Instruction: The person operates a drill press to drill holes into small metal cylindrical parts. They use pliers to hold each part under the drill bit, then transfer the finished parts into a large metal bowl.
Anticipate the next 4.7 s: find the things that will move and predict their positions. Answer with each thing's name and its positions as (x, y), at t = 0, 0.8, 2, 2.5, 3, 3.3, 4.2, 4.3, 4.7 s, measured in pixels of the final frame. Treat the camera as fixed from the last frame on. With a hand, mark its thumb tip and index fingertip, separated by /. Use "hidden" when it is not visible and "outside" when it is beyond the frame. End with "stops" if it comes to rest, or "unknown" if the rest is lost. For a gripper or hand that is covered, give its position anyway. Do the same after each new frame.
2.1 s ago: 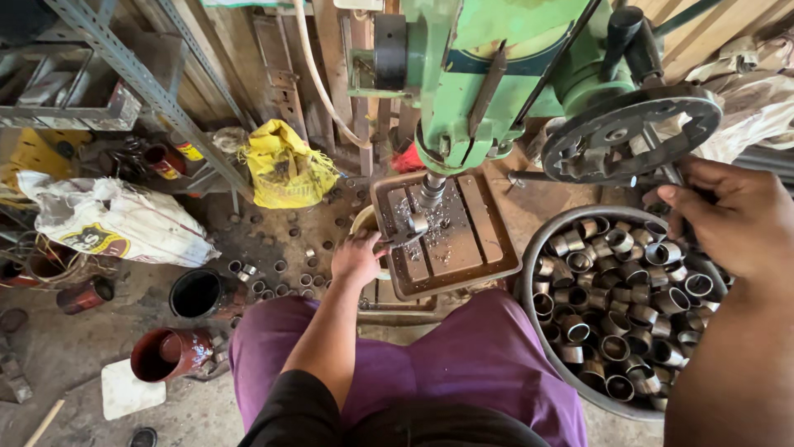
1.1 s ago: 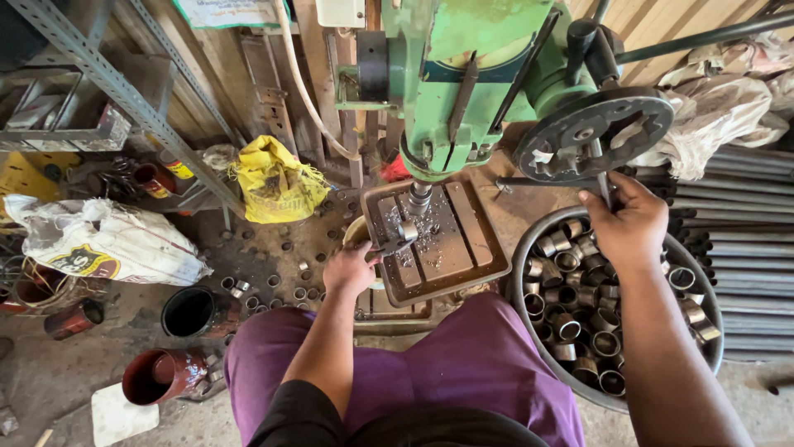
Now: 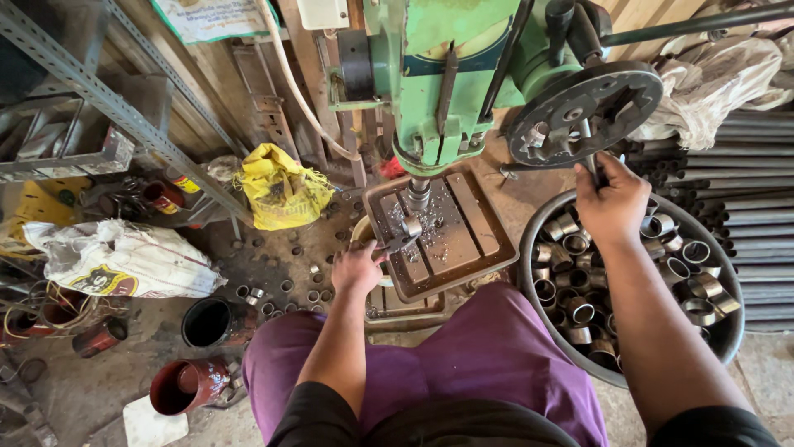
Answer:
metal pliers: (393, 246) (393, 249) (393, 245) (395, 246) (397, 240) (382, 245) (317, 271) (335, 257) (451, 279)
left hand: (385, 257)/(376, 244) (387, 257)/(377, 250) (379, 259)/(373, 245) (385, 258)/(376, 253) (377, 259)/(374, 242) (373, 266)/(364, 251) (321, 291)/(306, 280) (335, 299)/(330, 280) (421, 307)/(432, 293)
right hand: (581, 166)/(593, 150) (664, 29)/(608, 34) (597, 168)/(601, 146) (567, 160)/(572, 162) (688, 182)/outside (691, 214)/outside (549, 281)/(549, 276) (557, 274)/(554, 271) (562, 263)/(541, 249)

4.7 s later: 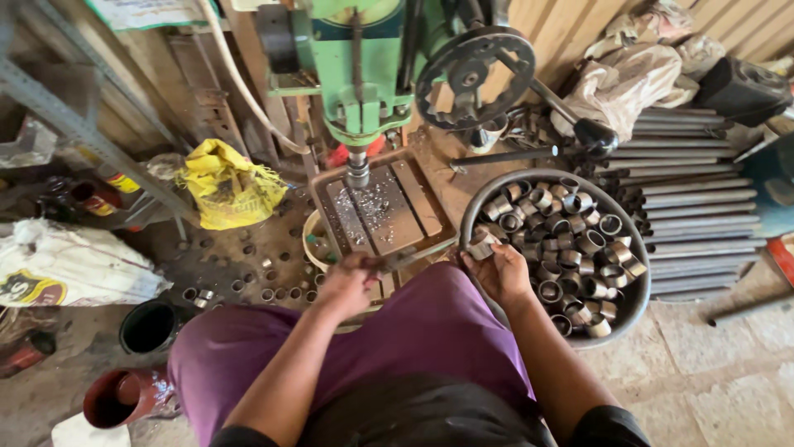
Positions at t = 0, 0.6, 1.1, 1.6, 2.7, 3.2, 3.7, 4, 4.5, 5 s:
metal pliers: (392, 262) (413, 273) (387, 270) (343, 237) stops
short steel sleeve: (480, 247) (436, 255) (414, 254) (362, 219) stops
drill press feed wheel with levers: (474, 78) (474, 78) (474, 78) (474, 78) (484, 96) (490, 96) (497, 94) (500, 94) (510, 94) (514, 93)
left hand: (363, 290)/(374, 276) (385, 308)/(385, 299) (365, 290)/(363, 272) (336, 246)/(324, 241) (334, 246)/(322, 240) stops
right hand: (493, 243)/(476, 231) (444, 257)/(445, 261) (450, 257)/(453, 257) (534, 218)/(530, 220) (522, 149)/(519, 145) (499, 154)/(499, 148) (497, 148)/(500, 147) (497, 146)/(498, 142) (498, 141)/(495, 146) (507, 130)/(498, 148)

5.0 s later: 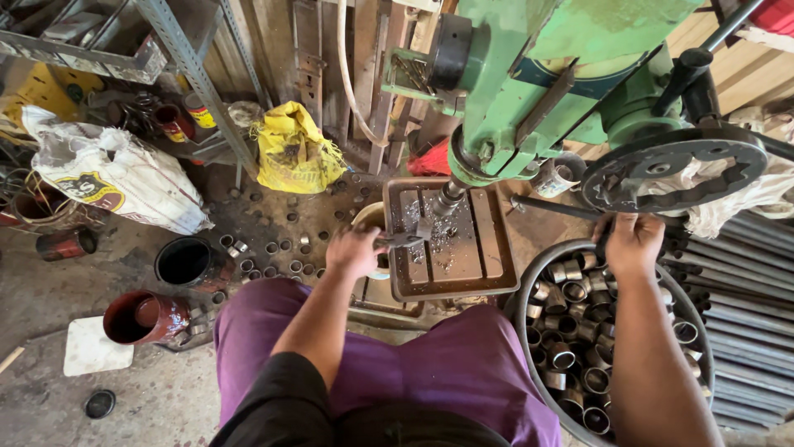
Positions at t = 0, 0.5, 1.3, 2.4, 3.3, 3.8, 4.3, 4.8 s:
metal pliers: (398, 241) (402, 243) (399, 243) (402, 244) (402, 244) (402, 244) (387, 248) (304, 249)
short steel sleeve: (422, 230) (424, 231) (422, 232) (424, 234) (424, 234) (424, 232) (412, 231) (315, 236)
drill press feed wheel with levers: (671, 170) (670, 183) (661, 179) (659, 172) (654, 169) (666, 159) stops
left hand: (387, 249)/(378, 240) (391, 249)/(377, 237) (392, 251)/(375, 236) (393, 251)/(377, 234) (392, 252)/(377, 235) (393, 253)/(379, 242) (371, 274)/(362, 246) (306, 265)/(293, 250)
right hand: (627, 197)/(607, 212) (642, 145)/(641, 144) (705, 208)/(718, 167) (692, 235)/(680, 237) (613, 228)/(614, 227) (793, 245)/outside (673, 284)/(781, 289) (636, 279)/(669, 258)

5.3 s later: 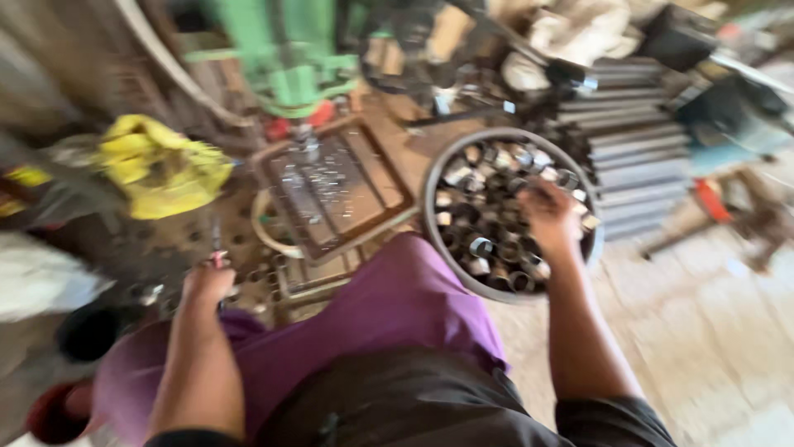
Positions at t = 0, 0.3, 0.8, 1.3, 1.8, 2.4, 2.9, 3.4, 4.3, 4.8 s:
metal pliers: (216, 242) (317, 231) (375, 246) (398, 258) (359, 246) (297, 211) stops
short steel sleeve: hidden (522, 247) (516, 229) (424, 232) (388, 231) (316, 191) stops
drill press feed wheel with levers: (422, 43) (422, 43) (422, 43) (422, 43) (422, 43) (459, 49) (436, 46) (440, 47) stops
left hand: (240, 264)/(237, 264) (314, 272)/(319, 252) (349, 289)/(352, 280) (363, 297)/(381, 272) (336, 279)/(336, 252) (293, 224)/(278, 219) (290, 226)/(279, 217) (286, 229)/(276, 210) (291, 223)/(277, 216) (291, 223)/(277, 220)
right hand: (525, 199)/(529, 191) (519, 249)/(525, 226) (501, 242)/(506, 217) (439, 250)/(426, 219) (431, 236)/(428, 201) (577, 56)/(565, 57) (504, 89)/(492, 86) (479, 105)/(478, 91) (464, 116)/(471, 98) (462, 114)/(465, 110)

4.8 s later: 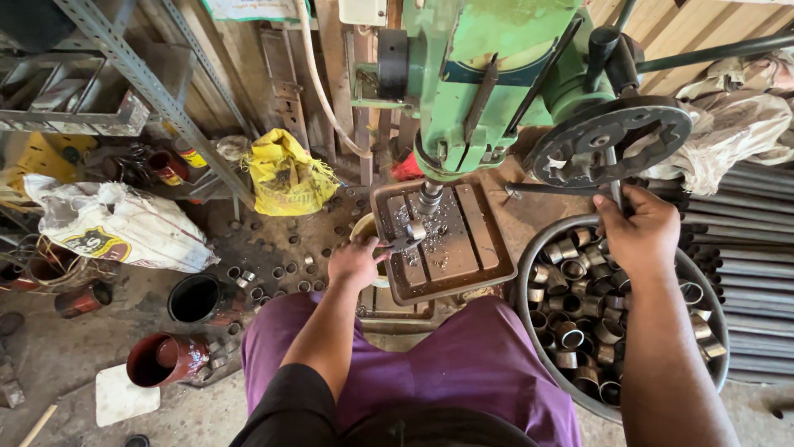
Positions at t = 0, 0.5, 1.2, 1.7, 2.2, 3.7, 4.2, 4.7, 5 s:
metal pliers: (396, 247) (395, 245) (395, 247) (394, 247) (396, 247) (392, 240) (354, 252) (343, 269) (419, 307)
short steel sleeve: (417, 231) (415, 230) (416, 233) (415, 233) (415, 232) (414, 226) (373, 235) hidden hidden
short steel sleeve: hidden hidden hidden hidden hidden hidden hidden (592, 305) (531, 292)
left hand: (388, 254)/(375, 248) (388, 255)/(376, 246) (385, 258)/(376, 252) (385, 256)/(374, 248) (387, 257)/(374, 249) (380, 256)/(373, 243) (338, 270)/(328, 259) (324, 297)/(324, 288) (395, 318)/(414, 308)
right hand: (598, 199)/(602, 195) (596, 197)/(600, 190) (639, 116)/(632, 95) (739, 29)/(684, 18) (613, 197)/(620, 182) (685, 236)/outside (612, 311)/(621, 301) (574, 312)/(593, 290) (541, 308)/(539, 280)

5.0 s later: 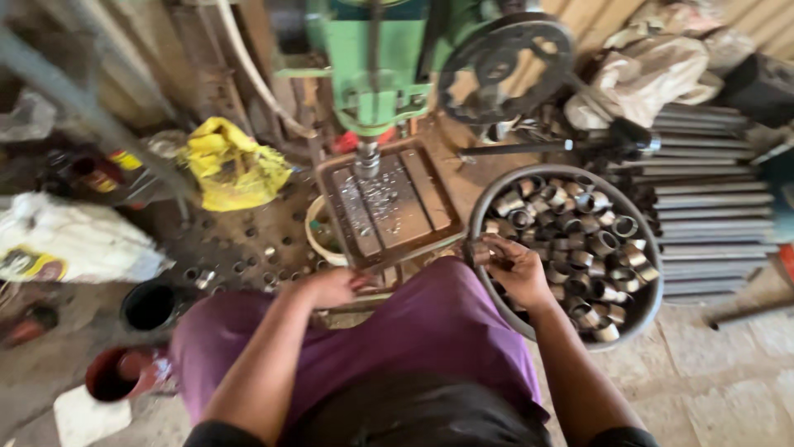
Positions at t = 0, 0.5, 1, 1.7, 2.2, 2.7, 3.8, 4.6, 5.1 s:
metal pliers: (376, 283) (408, 283) (393, 262) (346, 228) (345, 228) (344, 228) (346, 223) (345, 226) (354, 218)
short steel sleeve: (479, 252) (447, 263) (421, 246) (367, 209) stops
drill press feed wheel with levers: (505, 70) (505, 70) (505, 70) (536, 98) (516, 93) stops
left hand: (354, 297)/(371, 285) (372, 315)/(392, 301) (360, 293)/(377, 275) (337, 235)/(329, 225) (335, 237)/(328, 227) (334, 237)/(327, 224) (337, 236)/(325, 224) (334, 242)/(326, 231) (329, 245)/(324, 232)
right hand: (489, 267)/(485, 240) (461, 278)/(449, 253) (460, 265)/(457, 233) (633, 140)/(634, 129) (539, 149)/(535, 142) (527, 147)/(529, 134) (517, 143)/(527, 131) (398, 230)/(398, 200) (307, 251)/(290, 215)

